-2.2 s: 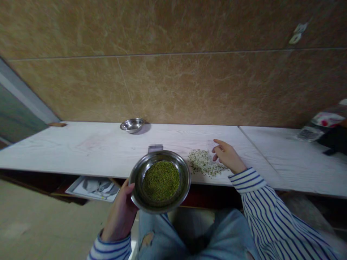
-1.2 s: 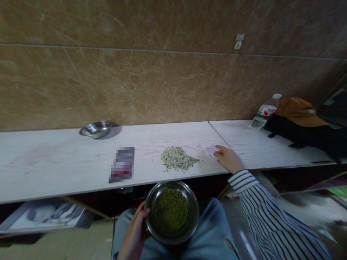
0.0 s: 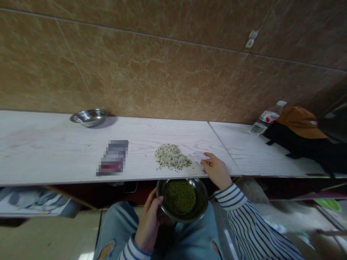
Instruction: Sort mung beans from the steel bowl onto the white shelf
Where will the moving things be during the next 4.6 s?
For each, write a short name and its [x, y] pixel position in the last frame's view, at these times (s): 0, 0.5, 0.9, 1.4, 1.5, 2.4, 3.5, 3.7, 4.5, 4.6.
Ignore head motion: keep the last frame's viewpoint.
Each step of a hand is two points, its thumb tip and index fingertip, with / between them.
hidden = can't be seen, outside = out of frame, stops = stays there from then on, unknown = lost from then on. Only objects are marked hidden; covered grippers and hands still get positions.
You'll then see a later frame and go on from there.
small clear plastic scraper: [199, 160] [196, 162] [199, 152] [184, 152] [184, 152] [176, 154] [178, 166] [176, 160] [192, 149] [192, 150]
right hand: [202, 161]/[202, 154] [201, 165]/[199, 158] [203, 157]/[201, 151] [187, 153]/[186, 152] [186, 153]/[185, 152] [180, 155]/[178, 152] [186, 165]/[181, 163] [183, 159]/[178, 157] [197, 149]/[194, 147] [197, 151]/[194, 148]

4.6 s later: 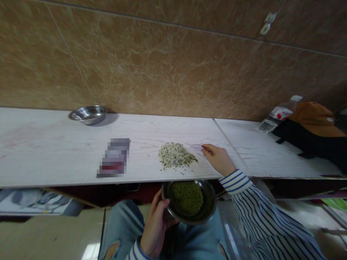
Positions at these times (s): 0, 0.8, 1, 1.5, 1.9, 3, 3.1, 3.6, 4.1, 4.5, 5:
steel bowl of mung beans: [189, 200] [191, 199] [190, 199] [190, 199] [189, 199] [191, 199] [191, 200] [189, 200] [187, 200] [181, 201] [182, 202]
small clear plastic scraper: [197, 149] [199, 159] [201, 162] [204, 165] [207, 161] [205, 171] [203, 172] [201, 173] [197, 171] [190, 169] [186, 176]
left hand: [167, 198]/[165, 188] [170, 197]/[168, 187] [170, 198]/[168, 188] [169, 198]/[168, 188] [170, 199]/[167, 189] [171, 199]/[169, 188] [171, 199]/[169, 188] [168, 200]/[167, 189] [166, 199]/[165, 188] [161, 202]/[159, 189] [163, 203]/[160, 188]
right hand: [203, 150]/[200, 146] [206, 162]/[201, 157] [209, 163]/[205, 159] [212, 168]/[207, 163] [215, 164]/[211, 160] [216, 176]/[210, 171] [214, 177]/[209, 172] [211, 178]/[205, 172] [207, 175]/[201, 170] [200, 173]/[193, 168] [196, 179]/[189, 173]

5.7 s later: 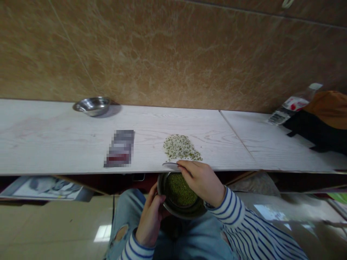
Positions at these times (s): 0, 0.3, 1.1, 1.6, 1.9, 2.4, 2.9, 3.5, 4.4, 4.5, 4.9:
small clear plastic scraper: [171, 166] [167, 160] [186, 142] [183, 152] [181, 155] [183, 160] [191, 162] [193, 165] [192, 166] [192, 166] [191, 171]
right hand: [180, 168]/[175, 164] [175, 163]/[171, 157] [195, 145]/[191, 141] [192, 155]/[187, 151] [190, 158]/[186, 153] [192, 163]/[187, 158] [201, 165]/[196, 160] [206, 170]/[200, 165] [204, 169]/[198, 165] [204, 170]/[199, 166] [204, 174]/[198, 169]

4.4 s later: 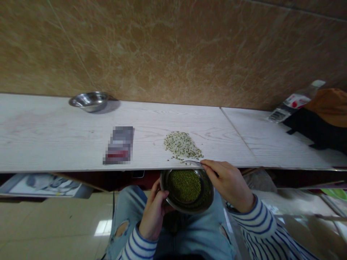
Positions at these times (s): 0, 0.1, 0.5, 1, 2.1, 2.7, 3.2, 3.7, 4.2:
small clear plastic scraper: [194, 163] [194, 164] [193, 168] [190, 160] [183, 160] [188, 163] [186, 164] [184, 163] [187, 161]
right hand: [206, 167]/[200, 162] [206, 168]/[200, 163] [206, 171]/[200, 167] [202, 164]/[196, 159] [195, 163]/[189, 158] [200, 167]/[194, 162] [198, 168]/[192, 163] [196, 168]/[190, 163] [198, 167]/[193, 161]

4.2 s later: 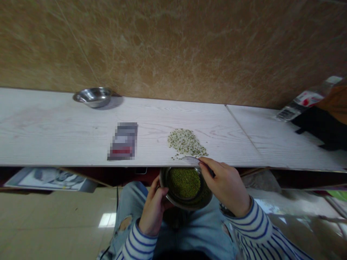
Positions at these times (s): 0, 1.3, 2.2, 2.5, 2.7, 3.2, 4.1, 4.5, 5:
steel bowl of mung beans: [187, 186] [178, 184] [181, 191] [187, 192] [188, 192] [184, 192] stops
small clear plastic scraper: [192, 160] [175, 156] [207, 162] [212, 162] [202, 162] [186, 140] [181, 152] [183, 156] [179, 148]
left hand: [167, 187]/[165, 174] [158, 187]/[156, 174] [164, 200]/[159, 181] [167, 197]/[164, 179] [169, 196]/[165, 179] [164, 194]/[160, 179] stops
right hand: [203, 166]/[198, 159] [186, 160]/[180, 156] [220, 169]/[215, 161] [226, 168]/[222, 162] [214, 167]/[209, 161] [194, 142]/[190, 140] [190, 155]/[184, 154] [193, 159]/[189, 154] [188, 149]/[184, 146]

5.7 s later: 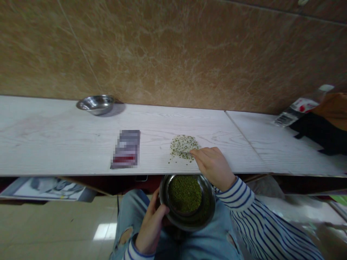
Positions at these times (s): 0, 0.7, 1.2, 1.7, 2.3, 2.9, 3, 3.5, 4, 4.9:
steel bowl of mung beans: [187, 200] [188, 199] [188, 199] [186, 198] [185, 198] [183, 198] [183, 198] [182, 195] [188, 195] [187, 195]
small clear plastic scraper: [184, 153] [193, 161] [192, 163] [190, 163] [189, 162] [179, 162] [177, 161] [178, 170] [204, 163] [182, 166]
right hand: [195, 157]/[189, 153] [206, 168]/[200, 163] [203, 169]/[198, 163] [200, 168]/[195, 163] [200, 168]/[195, 163] [189, 166]/[184, 162] [186, 165]/[181, 161] [191, 168]/[184, 168] [216, 168]/[211, 162] [192, 172]/[187, 167]

